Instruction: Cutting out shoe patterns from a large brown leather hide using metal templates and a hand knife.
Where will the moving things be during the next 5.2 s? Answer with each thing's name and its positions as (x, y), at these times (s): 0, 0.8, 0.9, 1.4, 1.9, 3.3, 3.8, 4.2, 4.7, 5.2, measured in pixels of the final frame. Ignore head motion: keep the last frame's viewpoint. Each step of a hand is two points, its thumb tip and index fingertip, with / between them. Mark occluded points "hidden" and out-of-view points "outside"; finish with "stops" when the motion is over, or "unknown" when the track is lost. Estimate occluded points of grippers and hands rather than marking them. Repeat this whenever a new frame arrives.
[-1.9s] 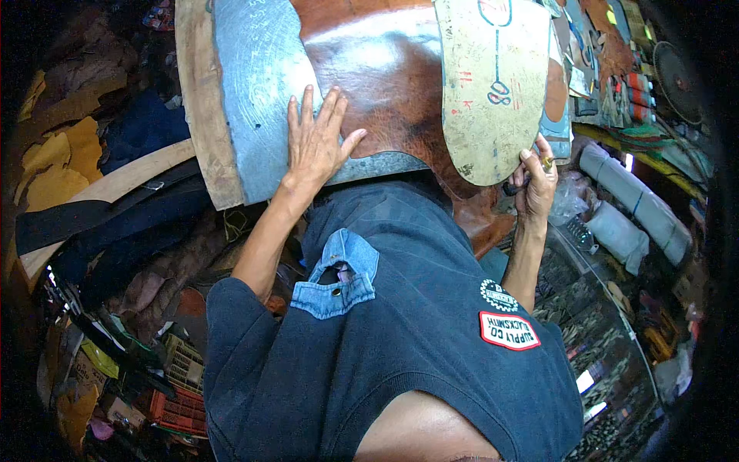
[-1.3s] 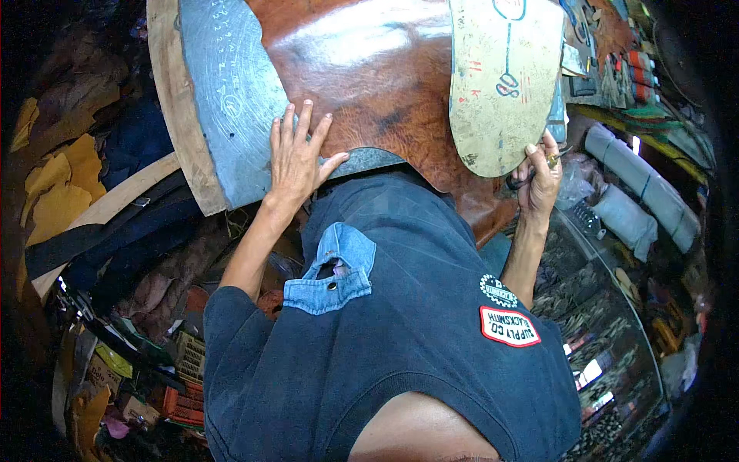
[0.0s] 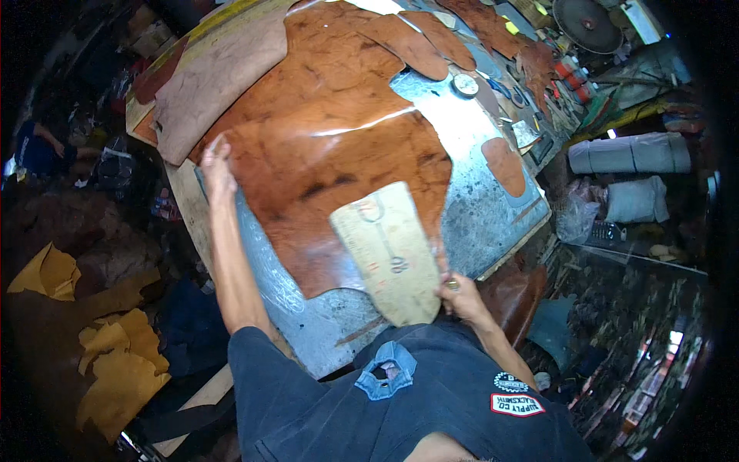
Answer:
large brown leather hide: (323, 144) (325, 174) (328, 220) (328, 220) (328, 220) (328, 220) (338, 211) (322, 207) (321, 201) (336, 207)
metal shoe template: (389, 254) (419, 251) (469, 248) (462, 205) (418, 221) (509, 184) (510, 186) (507, 191) (510, 190) (551, 222)
hand knife: (450, 285) (474, 295) (505, 306) (503, 269) (463, 238) (554, 207) (553, 214) (551, 218) (552, 230) (577, 273)
left hand: (232, 143)/(228, 135) (315, 180)/(283, 158) (332, 177)/(308, 155) (440, 278)/(426, 249) (333, 303)/(314, 301) (393, 290)/(381, 294) (429, 257)/(421, 237) (404, 254)/(389, 235) (408, 253)/(394, 226) (438, 272)/(437, 260)
right hand: (438, 290)/(442, 287) (462, 292)/(462, 286) (496, 287)/(494, 279) (490, 262)/(491, 246) (454, 251)/(462, 205) (540, 195)/(535, 189) (544, 200)/(539, 193) (542, 206)/(537, 199) (544, 215)/(540, 207) (573, 255)/(571, 246)

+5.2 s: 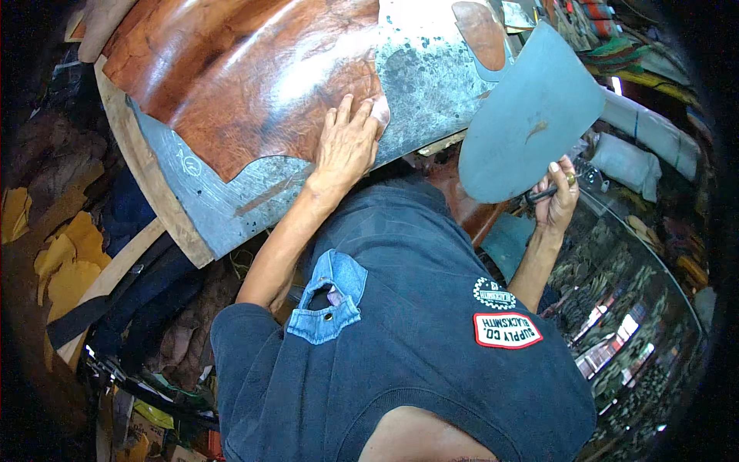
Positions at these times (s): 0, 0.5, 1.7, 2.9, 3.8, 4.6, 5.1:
large brown leather hide: (254, 58) (253, 68) (261, 90) (247, 60) (247, 78) (246, 20) (246, 20)
metal shoe template: (531, 115) (510, 130) (488, 100) (343, 89) (343, 89) (434, 18) (584, 29)
hand knife: (554, 188) (538, 200) (527, 164) outside (395, 18) (510, 40) (629, 109)
left hand: (370, 137)/(371, 122) (371, 148)/(367, 126) (372, 227)/(372, 217) (170, 93)/(168, 108) (169, 75)/(150, 77) (292, 57)/(261, 28) outside
right hand: (554, 164)/(553, 152) (537, 176)/(536, 163) (524, 137)/(524, 125) outside (379, 22)/(384, 10) (487, 19)/(493, 8) (627, 75)/(636, 50)

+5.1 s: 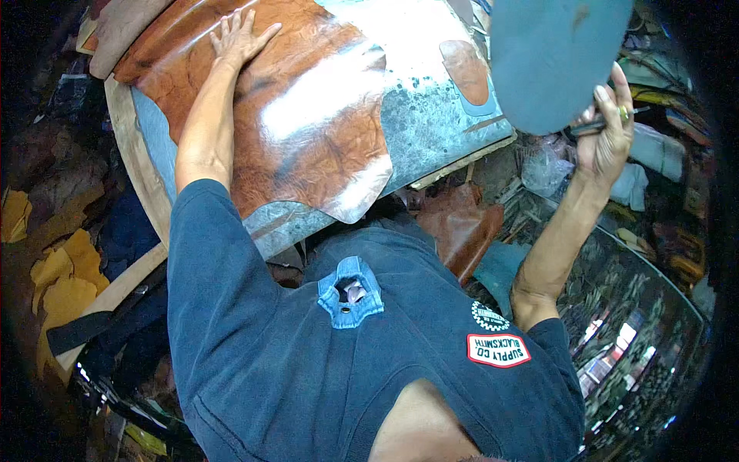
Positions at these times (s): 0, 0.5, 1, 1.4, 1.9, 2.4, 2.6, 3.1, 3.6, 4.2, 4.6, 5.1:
large brown leather hide: (277, 92) (277, 92) (277, 92) (277, 92) (277, 92) (277, 92) (277, 92) (277, 92) (245, 96) (251, 84) (233, 71) (234, 38)
metal shoe template: (557, 55) (559, 9) (626, 10) outside (326, 85) (328, 85) (321, 80) (327, 63) (372, 87) (490, 85) (486, 80) (482, 94)
hand knife: (603, 122) (600, 87) (630, 86) (553, 29) (404, 114) (389, 120) (388, 87) (385, 45) (448, 93) (526, 152) (527, 141) (520, 161)
left hand: (280, 31)/(255, 9) (413, 178)/(398, 134) (370, 212)/(380, 185) (382, 205)/(383, 185) (283, 120)/(261, 86) unknown
right hand: (599, 91)/(608, 65) (603, 61)/(611, 49) (636, 63)/(642, 52) outside (395, 121)/(393, 103) (382, 128)/(385, 99) (373, 94)/(375, 92) (371, 50)/(387, 40) (427, 88)/(427, 83) (526, 130)/(524, 122) (522, 125)/(518, 117) (518, 138)/(514, 130)

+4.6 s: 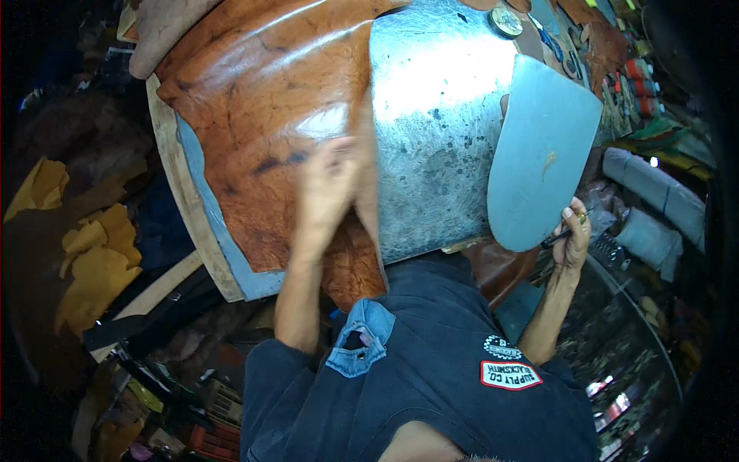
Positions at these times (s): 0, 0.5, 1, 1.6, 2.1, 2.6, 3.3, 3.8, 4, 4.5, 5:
large brown leather hide: (271, 115) (263, 84) (302, 159) (294, 195) stops
metal shoe template: (540, 152) (535, 166) (478, 134) (350, 143) (355, 143) (358, 160) (356, 188) (354, 182) (358, 167) (363, 154) (360, 149)
hand knife: (566, 226) (554, 244) (558, 167) (406, 199) (418, 199) (417, 214) (423, 214) (425, 215) (423, 218) (420, 217) (416, 215)
left hand: (350, 161)/(348, 144) (257, 147)/(260, 131) (416, 281)/(418, 252) (302, 149)/(282, 96) (305, 154)/(289, 105) (309, 159)/(291, 115) (314, 155)/(293, 105) (313, 149)/(294, 104) (312, 154)/(294, 108) (310, 166)/(292, 120) (308, 162)/(292, 117)
right hand: (566, 208)/(565, 197) (558, 220)/(557, 208) (563, 132)/(559, 104) (395, 210)/(406, 169) (408, 212)/(420, 172) (408, 227)/(417, 188) (413, 223)/(419, 193) (410, 225)/(418, 191) (412, 228)/(420, 191) (410, 227)/(416, 191) (407, 225)/(412, 187)

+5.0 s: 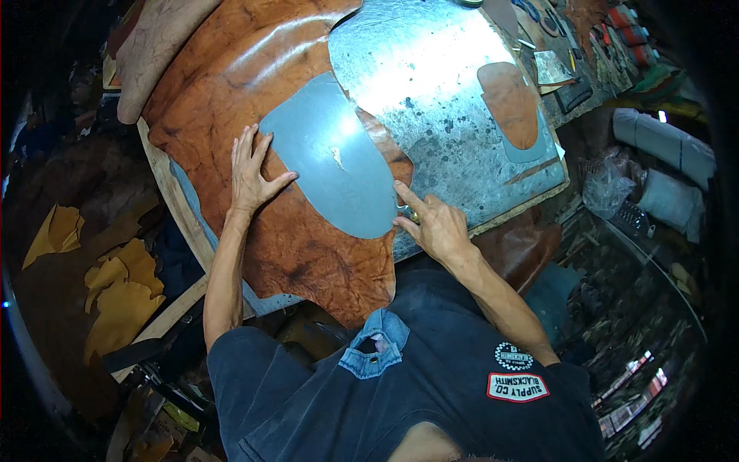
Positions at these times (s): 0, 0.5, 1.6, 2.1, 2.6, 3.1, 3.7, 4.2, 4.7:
metal shoe template: (331, 154) (337, 158) (346, 157) stops
hand knife: (409, 213) (413, 207) (286, 131) (284, 134) (283, 132) (284, 131) (284, 132) (287, 137) (317, 187)
right hand: (402, 224)/(400, 184) (407, 218)/(407, 180) (282, 147)/(293, 124) (285, 144)/(284, 126) (278, 139)/(279, 124) (279, 139)/(282, 124) (280, 140)/(282, 125) (286, 146)/(289, 132) (316, 193)/(319, 178)

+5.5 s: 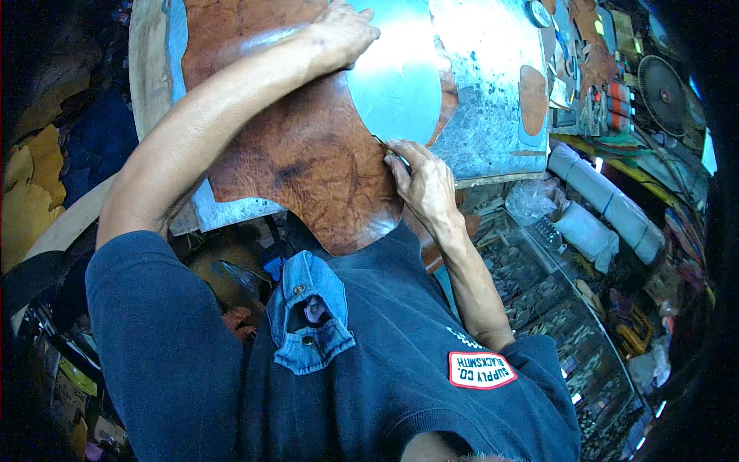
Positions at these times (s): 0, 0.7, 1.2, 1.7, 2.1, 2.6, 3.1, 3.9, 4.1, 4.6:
hand knife: (391, 152) (396, 156) (416, 156) (455, 106) outside outside outside outside (431, 3) (434, 9)
left hand: (350, 73)/(365, 37) (376, 109)/(392, 42) (374, 114)/(387, 42) (368, 102)/(381, 47) (374, 89)/(369, 21) (377, 94)/(370, 21) (377, 92)/(370, 19) (373, 96)/(368, 20) (370, 96)/(363, 20) (372, 94)/(402, 27)
right hand: (394, 158)/(393, 145) (401, 164)/(397, 150) (429, 164)/(419, 151) (458, 112)/(446, 93) outside outside outside outside (444, 7)/outside (434, 15)/(434, 4)

